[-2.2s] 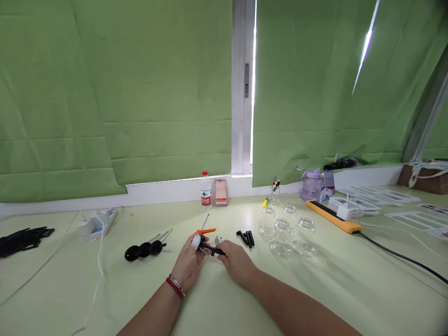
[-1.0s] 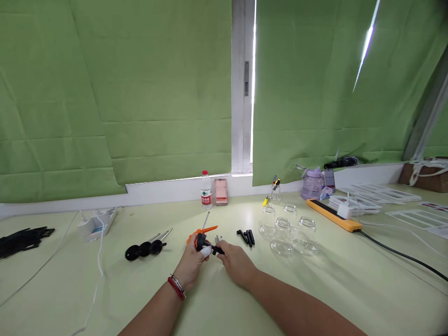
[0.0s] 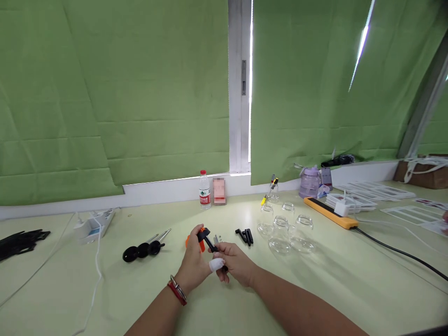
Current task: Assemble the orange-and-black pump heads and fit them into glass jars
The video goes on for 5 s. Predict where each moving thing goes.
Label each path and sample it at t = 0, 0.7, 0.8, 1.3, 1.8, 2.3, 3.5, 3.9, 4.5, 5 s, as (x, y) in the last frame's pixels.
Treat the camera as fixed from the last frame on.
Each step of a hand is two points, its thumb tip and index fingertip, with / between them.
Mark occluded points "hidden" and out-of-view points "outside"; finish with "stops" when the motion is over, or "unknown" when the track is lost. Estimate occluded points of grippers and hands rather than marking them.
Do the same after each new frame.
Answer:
black pump head with orange lever: (204, 234) (210, 236) (210, 238) (213, 245) (213, 248) (210, 252) (213, 274) stops
black plastic spout tube: (218, 259) (221, 265) (221, 267) (222, 268) (221, 268) (217, 265) (211, 263) stops
small metal screw: hidden hidden hidden hidden hidden (226, 243) (228, 245) (216, 260) stops
left hand: (217, 258)/(203, 225) (220, 272)/(209, 225) (220, 274)/(210, 226) (224, 276)/(216, 231) (225, 275)/(216, 233) (224, 275)/(214, 237) (212, 250)/(221, 252) (217, 252)/(226, 253) (217, 251)/(226, 256) (217, 253)/(225, 252)
right hand: (213, 253)/(208, 254) (214, 254)/(211, 259) (213, 256)/(212, 261) (213, 257)/(212, 262) (213, 258)/(212, 263) (229, 241)/(225, 239) (228, 250)/(228, 251) (217, 260)/(215, 259) (217, 263)/(215, 261) (218, 265)/(215, 264)

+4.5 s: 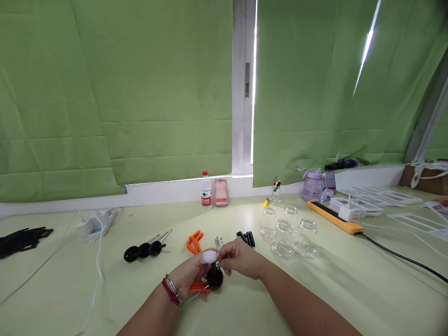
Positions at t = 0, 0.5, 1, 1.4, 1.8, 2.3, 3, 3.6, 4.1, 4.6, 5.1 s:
right hand: (218, 266)/(216, 264) (219, 269)/(216, 267) (220, 267)/(217, 267) (217, 270)/(216, 268) (215, 273)/(218, 266) (214, 277)/(219, 268) (215, 277)/(217, 269) (215, 272)/(213, 267) stops

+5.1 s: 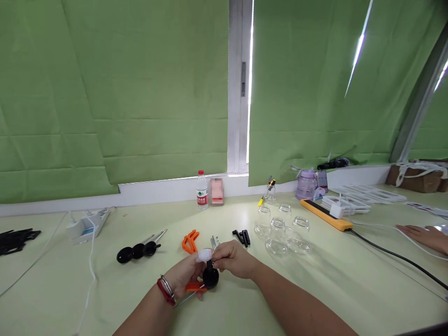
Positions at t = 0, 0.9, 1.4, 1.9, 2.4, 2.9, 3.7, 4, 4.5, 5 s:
right hand: (212, 268)/(209, 266) (213, 266)/(212, 266) (213, 265)/(212, 264) (213, 266)/(213, 266) (211, 269)/(213, 266) (211, 271)/(212, 266) (212, 275)/(217, 264) stops

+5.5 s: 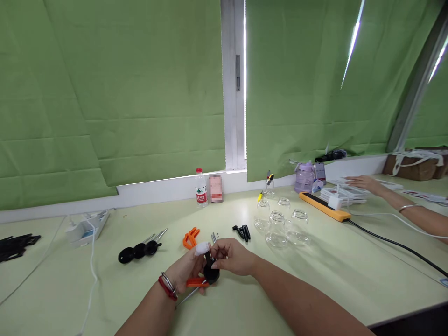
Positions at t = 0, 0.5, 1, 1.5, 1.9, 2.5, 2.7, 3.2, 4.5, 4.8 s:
black pump head with orange lever: (211, 273) (210, 273) (210, 273) (209, 273) (209, 273) (207, 273) (207, 274) (207, 274) (192, 239) (173, 237)
black plastic spout tube: (208, 258) (208, 257) (208, 258) (206, 259) (207, 260) (206, 262) (206, 263) (203, 260) (203, 269) (185, 253)
left hand: (209, 242)/(222, 256) (210, 243)/(221, 253) (212, 246)/(220, 256) (210, 244)/(220, 255) (211, 247)/(220, 250) (212, 250)/(219, 248) (212, 251)/(219, 248) (210, 247)/(220, 255) (200, 240)/(199, 232) (175, 235)/(175, 232)
right hand: (212, 270)/(214, 260) (212, 270)/(214, 261) (212, 264)/(214, 261) (213, 268)/(213, 261) (213, 267)/(212, 262) (213, 269)/(212, 263) (213, 270)/(212, 265) (212, 267)/(211, 263) (225, 233)/(224, 228) (225, 236)/(223, 229)

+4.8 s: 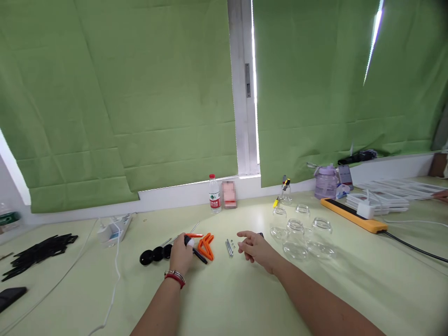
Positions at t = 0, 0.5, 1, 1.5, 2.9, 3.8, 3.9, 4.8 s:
black pump head with orange lever: (189, 242) (187, 248) (180, 249) stops
black pump head with metal stem: (168, 251) (168, 251) (167, 249) (167, 246) (194, 242) (213, 247) (214, 248) (218, 259)
orange plastic lever: hidden hidden hidden hidden (242, 217) (237, 244) (237, 245) (234, 256)
left hand: (191, 239)/(191, 236) (186, 243)/(184, 240) (169, 248)/(171, 244) (171, 246)/(168, 246) (202, 246)/(203, 233) (219, 255)/(218, 240) (221, 257)/(220, 241) (231, 267)/(232, 251)
right hand: (239, 243)/(238, 236) (239, 245)/(237, 240) (237, 251)/(235, 246) (227, 263)/(224, 259) (247, 227)/(250, 235) (247, 253)/(250, 261) (246, 255)/(248, 263) (246, 264)/(248, 271)

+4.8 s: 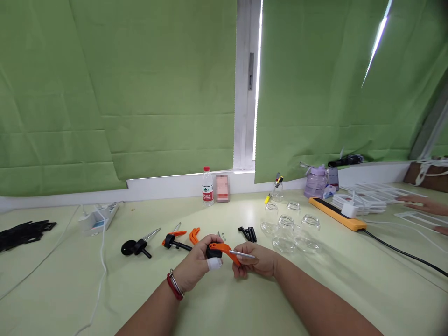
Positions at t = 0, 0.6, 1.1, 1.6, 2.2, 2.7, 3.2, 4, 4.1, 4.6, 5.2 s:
black pump head with metal stem: (214, 252) (201, 242) (198, 240) (200, 243) (216, 255) (213, 259) (229, 268) (228, 267) (227, 266) (221, 257) (227, 275)
orange plastic lever: (225, 249) (208, 233) (206, 231) (207, 234) (226, 250) (231, 254) (238, 260) (228, 259) (227, 258) hidden hidden
thin metal pin: (220, 242) (220, 242) (219, 243) hidden hidden hidden (233, 242) (224, 248) (223, 248) hidden hidden
left hand: (222, 260)/(224, 244) (200, 230)/(207, 230) (197, 229)/(202, 230) (199, 231)/(203, 232) (217, 241)/(222, 246) (224, 246)/(227, 251) (229, 252)/(236, 254) (227, 250)/(232, 258) (226, 250)/(231, 257) (220, 242)/(225, 244) (230, 261)/(235, 248)
right hand: (237, 257)/(238, 264) (230, 254)/(226, 253) (225, 266)/(215, 255) unknown

